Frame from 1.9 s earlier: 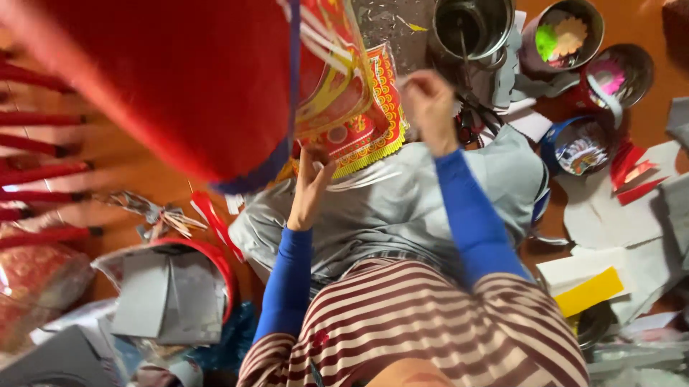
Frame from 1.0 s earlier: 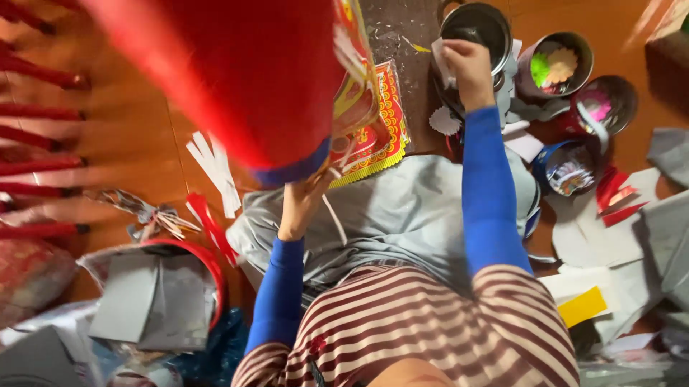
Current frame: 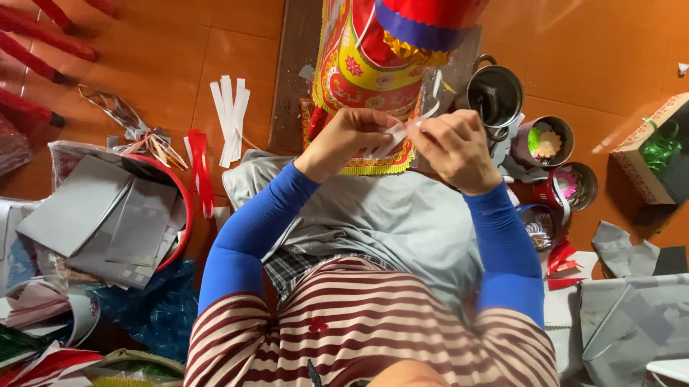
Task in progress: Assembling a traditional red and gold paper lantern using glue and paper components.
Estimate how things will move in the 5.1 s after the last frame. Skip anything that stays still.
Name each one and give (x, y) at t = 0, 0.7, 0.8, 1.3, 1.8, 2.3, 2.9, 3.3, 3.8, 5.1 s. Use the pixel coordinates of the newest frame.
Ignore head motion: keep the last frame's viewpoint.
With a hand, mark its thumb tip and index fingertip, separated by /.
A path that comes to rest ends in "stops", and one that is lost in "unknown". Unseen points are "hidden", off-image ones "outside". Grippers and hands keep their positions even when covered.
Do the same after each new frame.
white paper strip tassel: (390, 138) (367, 99) (348, 72) (370, 71) (373, 89) (362, 84) (362, 85) (364, 86) (378, 16) (378, 16)
white paper strip tassel: (428, 110) (447, 110) (458, 94) (467, 59) (452, 72) (441, 91) (425, 78) (427, 84) hidden (488, 51)
left hand: (387, 140)/(397, 128) (366, 99)/(373, 77) (349, 74)/(348, 45) (376, 42)/outside (372, 64)/(379, 7) (348, 64)/(355, 11) (353, 71)/(354, 22) (354, 67)/(360, 19) (379, 88)/(344, 36) (320, 103)/(317, 82)
right hand: (418, 139)/(408, 127) (453, 131)/(445, 110) (467, 129)/(465, 101) (472, 75)/(485, 34) (470, 71)/(484, 27) (461, 43)/(474, 32) (446, 71)/(444, 43) (446, 77)/(443, 49) (423, 98)/(443, 76) (390, 111)/(399, 99)

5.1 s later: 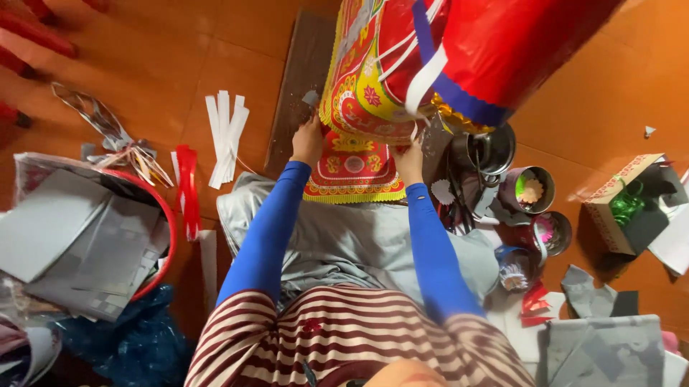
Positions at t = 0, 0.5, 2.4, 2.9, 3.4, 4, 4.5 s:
left hand: (320, 129)/(318, 109) (301, 179)/(294, 156) (337, 265)/(337, 256) (340, 257)/(339, 248) stops
right hand: (391, 143)/(401, 131) (379, 201)/(383, 198) unknown

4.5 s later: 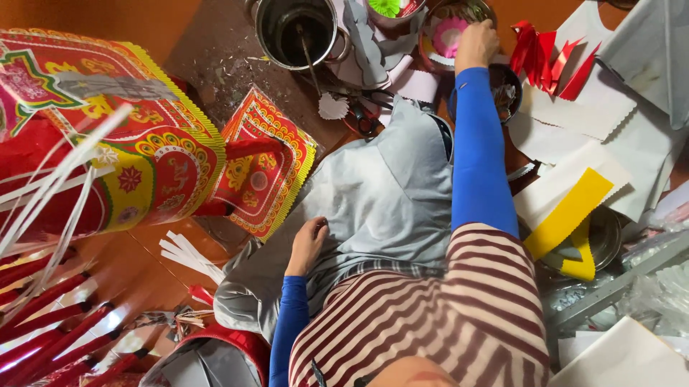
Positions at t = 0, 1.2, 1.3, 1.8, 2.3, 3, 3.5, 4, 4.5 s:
small round gold ornament: hidden hidden hidden (301, 205) (309, 203) (310, 204) (284, 197) (251, 189) (266, 183)
small round gold ornament: hidden hidden hidden (313, 166) (310, 44) (294, 59) (281, 71) (244, 195) (248, 182)
left hand: (326, 227)/(323, 218) (321, 213)/(319, 204) (321, 207)/(316, 195) (297, 207)/(290, 197) (306, 208)/(306, 204) (306, 206)/(307, 203) (296, 191)/(296, 185) (259, 190)/(258, 174) (263, 190)/(262, 180)
right hand: (476, 28)/(478, 31) (412, 74)/(405, 71) (357, 147)/(349, 145) (316, 168)/(309, 156) (312, 41)/(307, 37) (306, 14)/(305, 10) (286, 68)/(279, 63) (257, 195)/(243, 199) (258, 180)/(246, 182)

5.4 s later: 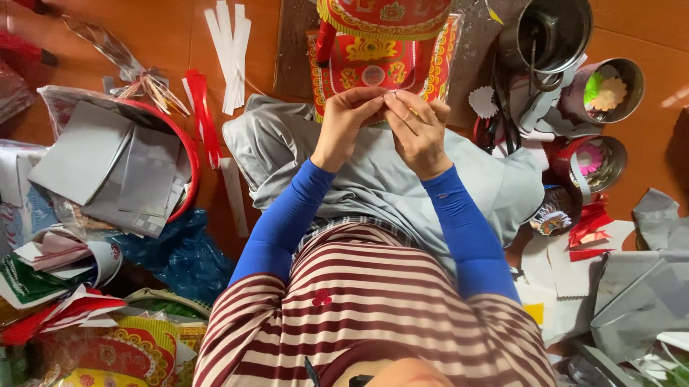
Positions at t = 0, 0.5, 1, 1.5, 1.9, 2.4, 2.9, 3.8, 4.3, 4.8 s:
small round gold ornament: (389, 95) (388, 87) (356, 34) outside outside hidden hidden hidden hidden hidden
left hand: (378, 97)/(385, 91) (380, 92)/(388, 83) (346, 39)/(354, 25) outside outside outside outside outside (307, 33)/outside (319, 93)/(320, 78)
right hand: (393, 115)/(387, 109) (392, 104)/(389, 91) (412, 89)/(410, 83) outside outside outside outside outside (325, 43)/(327, 33) outside

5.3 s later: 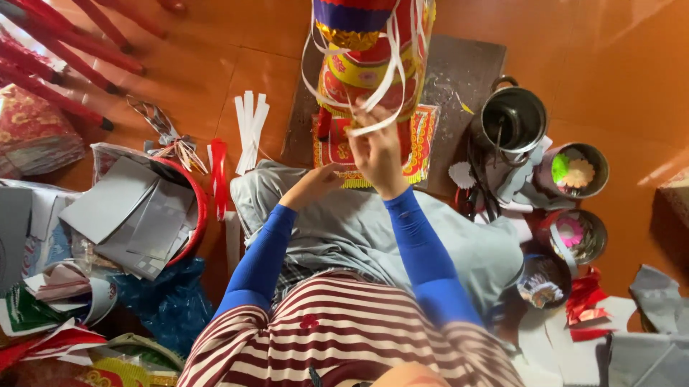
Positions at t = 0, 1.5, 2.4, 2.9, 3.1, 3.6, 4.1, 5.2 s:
white paper strip tassel: (390, 75) (416, 73) stops
left hand: (343, 181)/(345, 171) (358, 216)/(360, 211) (347, 215)/(348, 209) (337, 205)/(329, 204) (345, 203)/(338, 203) (344, 203)/(338, 204) (345, 203)/(338, 205) (354, 203)/(348, 206)
right hand: (350, 131)/(352, 109) (499, 318)/(496, 318) (505, 260)/(513, 255) unknown

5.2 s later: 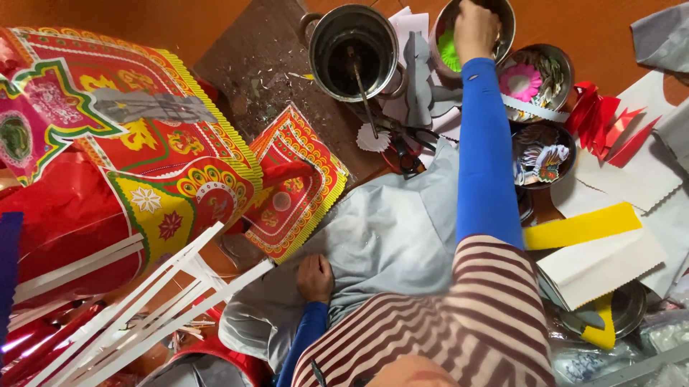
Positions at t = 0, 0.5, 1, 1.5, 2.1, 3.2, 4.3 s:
black and white paper eye cutout: hidden hidden (435, 63) (284, 219) (273, 240) (249, 249) hidden
black and white paper eye cutout: hidden hidden (435, 63) (285, 218) (274, 238) (252, 236) (109, 343)
left hand: (322, 255)/(321, 261) (321, 255)/(320, 261) (327, 245)/(310, 237) (301, 238)/(282, 220) (275, 246)/(275, 237) (251, 259)/(240, 250) unknown
right hand: (465, 10)/(465, 5) (453, 10)/(460, 13) (449, 57)/(441, 62) (293, 215)/(287, 214) (271, 240)/(261, 223) (253, 241)/(255, 236) (102, 342)/(98, 340)

